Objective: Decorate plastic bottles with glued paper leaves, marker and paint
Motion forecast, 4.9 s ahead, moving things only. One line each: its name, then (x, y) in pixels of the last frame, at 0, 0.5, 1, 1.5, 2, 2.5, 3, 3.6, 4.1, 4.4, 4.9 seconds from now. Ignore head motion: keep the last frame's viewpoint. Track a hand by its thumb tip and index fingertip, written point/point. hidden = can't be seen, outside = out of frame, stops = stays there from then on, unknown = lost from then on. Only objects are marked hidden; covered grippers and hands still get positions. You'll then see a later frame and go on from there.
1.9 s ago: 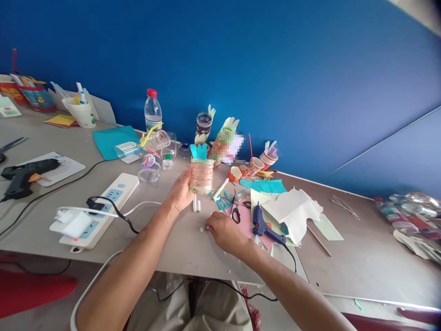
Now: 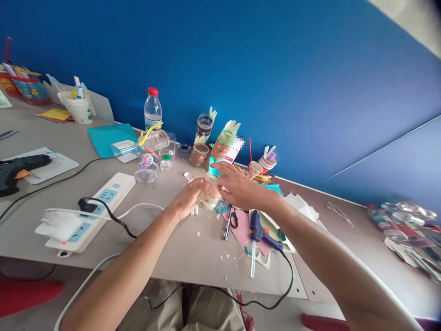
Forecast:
cut plastic bottle pot with teal paper leaves: (210, 190) (209, 192) (208, 192) (208, 187) (206, 183) (205, 183) (208, 187) stops
small white paper eye cutout: (198, 234) (198, 234) (198, 234) (198, 234) (198, 234) (200, 230) (226, 190) (224, 190) (223, 187) (224, 187) hidden
left hand: (209, 179)/(211, 185) (209, 180)/(212, 185) (209, 180)/(212, 187) (206, 176)/(212, 181) (199, 173)/(207, 178) (198, 173)/(207, 178) (202, 174)/(211, 178) stops
right hand: (221, 188)/(222, 197) (225, 188)/(218, 194) (222, 189)/(212, 192) (238, 189)/(234, 191) (201, 233)/(197, 232) (204, 233)/(200, 237) (227, 190)/(227, 193) (225, 189)/(226, 194) (227, 189)/(226, 191) (226, 187)/(229, 188) (228, 198)/(216, 189)

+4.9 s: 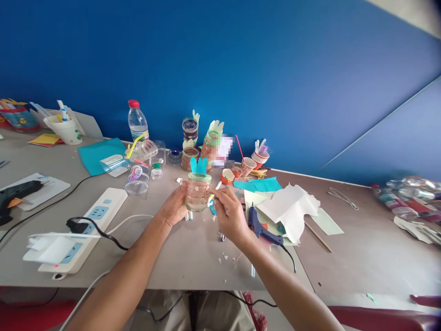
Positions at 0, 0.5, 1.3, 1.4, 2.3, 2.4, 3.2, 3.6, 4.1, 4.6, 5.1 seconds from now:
cut plastic bottle pot with teal paper leaves: (197, 190) (195, 188) (191, 186) (191, 186) (172, 175) (172, 175) (189, 185) (198, 190) stops
white marker with orange-yellow band: (187, 217) (187, 217) (187, 217) (187, 217) hidden hidden (232, 206) (228, 211) stops
left hand: (188, 181)/(203, 182) (183, 177)/(199, 180) (177, 174)/(194, 178) (176, 174)/(194, 178) (152, 166)/(174, 165) (151, 166)/(173, 165) unknown
right hand: (217, 200)/(204, 193) (244, 207)/(235, 205) (243, 214)/(234, 215) (244, 214)/(235, 215) (181, 206)/(182, 194) (190, 206)/(187, 192) (231, 202)/(217, 193) (219, 204)/(213, 200) (215, 206)/(208, 200) (215, 204)/(209, 199) (219, 203)/(214, 198)

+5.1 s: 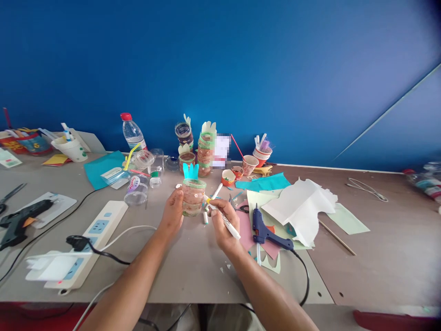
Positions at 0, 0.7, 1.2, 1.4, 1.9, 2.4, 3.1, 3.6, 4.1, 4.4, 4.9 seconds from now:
white marker with orange-yellow band: (223, 219) (217, 222) (215, 223) (215, 223) (220, 219) (221, 219) (228, 205) (230, 206) (231, 208) (216, 214) (211, 217)
right hand: (214, 210)/(209, 205) (208, 215)/(202, 208) (207, 215)/(201, 209) (206, 215)/(199, 209) (211, 212)/(203, 208) (212, 211)/(205, 208) (227, 198)/(218, 199) (227, 197)/(219, 201) (223, 200)/(219, 189) (211, 210)/(204, 194) (205, 212)/(203, 193)

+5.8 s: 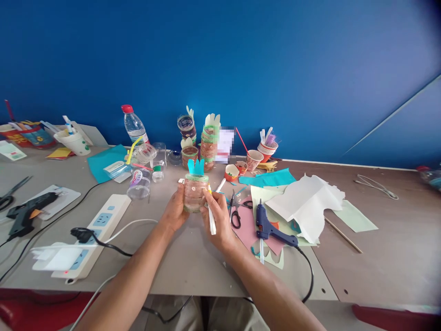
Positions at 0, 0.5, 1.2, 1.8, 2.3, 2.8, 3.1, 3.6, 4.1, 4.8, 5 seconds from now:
cut plastic bottle pot with teal paper leaves: (196, 192) (196, 193) (193, 190) (197, 192) (198, 193) (194, 191) (188, 186) (177, 180) (177, 181) (181, 182) (181, 182)
white marker with orange-yellow band: (211, 212) (212, 211) (226, 208) (241, 205) (239, 205) (243, 202) (236, 199) (198, 222) (206, 239) stops
left hand: (182, 180)/(200, 185) (184, 181)/(201, 185) (179, 178)/(197, 182) (184, 180)/(200, 186) (184, 183)/(202, 187) (181, 179)/(198, 184) (171, 178)/(190, 179) (153, 177)/(176, 170) (163, 174)/(177, 171) (170, 175)/(182, 170) (170, 176)/(181, 172)
right hand: (205, 208)/(205, 187) (205, 208)/(204, 186) (217, 203)/(218, 184) (226, 196)/(217, 197) (225, 195)/(216, 197) (231, 191)/(223, 192) (226, 193)/(222, 183) (198, 216)/(192, 205) (211, 232)/(201, 219) (233, 200)/(224, 200) (228, 194)/(221, 194)

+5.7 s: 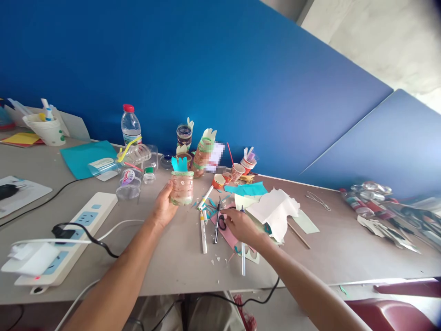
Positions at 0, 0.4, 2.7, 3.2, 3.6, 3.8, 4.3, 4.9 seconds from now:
cut plastic bottle pot with teal paper leaves: (182, 187) (182, 186) (184, 188) (186, 188) (185, 188) (186, 188) (185, 188) (194, 192)
white marker with lime-yellow band: (205, 197) (205, 197) (205, 197) (205, 197) (205, 197) (205, 197) (204, 198) (220, 186)
left hand: (173, 179)/(184, 179) (172, 179)/(182, 179) (177, 181)/(187, 182) (177, 181)/(189, 183) (176, 182)/(188, 183) (177, 181)/(188, 183) (178, 182)/(185, 185) (181, 185)/(187, 187)
right hand: (230, 219)/(220, 216) (219, 224)/(211, 225) (209, 214)/(203, 213) (207, 216)/(202, 214) (206, 215)/(203, 217) (209, 207)/(204, 206) (209, 200)/(203, 200) (215, 191)/(210, 181)

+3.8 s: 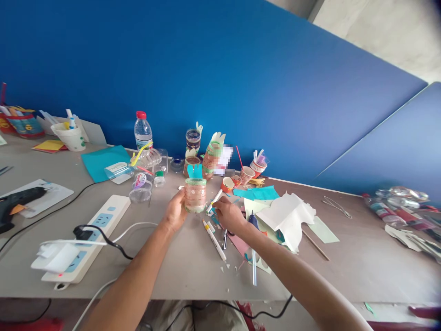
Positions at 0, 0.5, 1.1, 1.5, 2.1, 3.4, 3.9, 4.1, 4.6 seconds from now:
cut plastic bottle pot with teal paper leaves: (196, 193) (195, 193) (204, 197) (206, 198) (196, 194) (211, 195) stops
white marker with lime-yellow band: (214, 200) (213, 201) (231, 190) (218, 188) (204, 189) (230, 191) (227, 198) (221, 197) (209, 204)
left hand: (186, 185)/(197, 187) (187, 185)/(194, 188) (190, 188)/(196, 190) (193, 190)/(197, 191) (186, 190)/(190, 190) (185, 189)/(187, 191) (191, 197)/(201, 196) (213, 210)/(213, 209) (209, 204)/(212, 212)
right hand: (218, 211)/(213, 210) (218, 204)/(212, 203) (224, 195)/(219, 185) (215, 195)/(210, 196) (208, 194)/(207, 198) (223, 191)/(219, 189) (234, 181)/(220, 191) (222, 183)/(210, 194) (209, 190)/(193, 195)

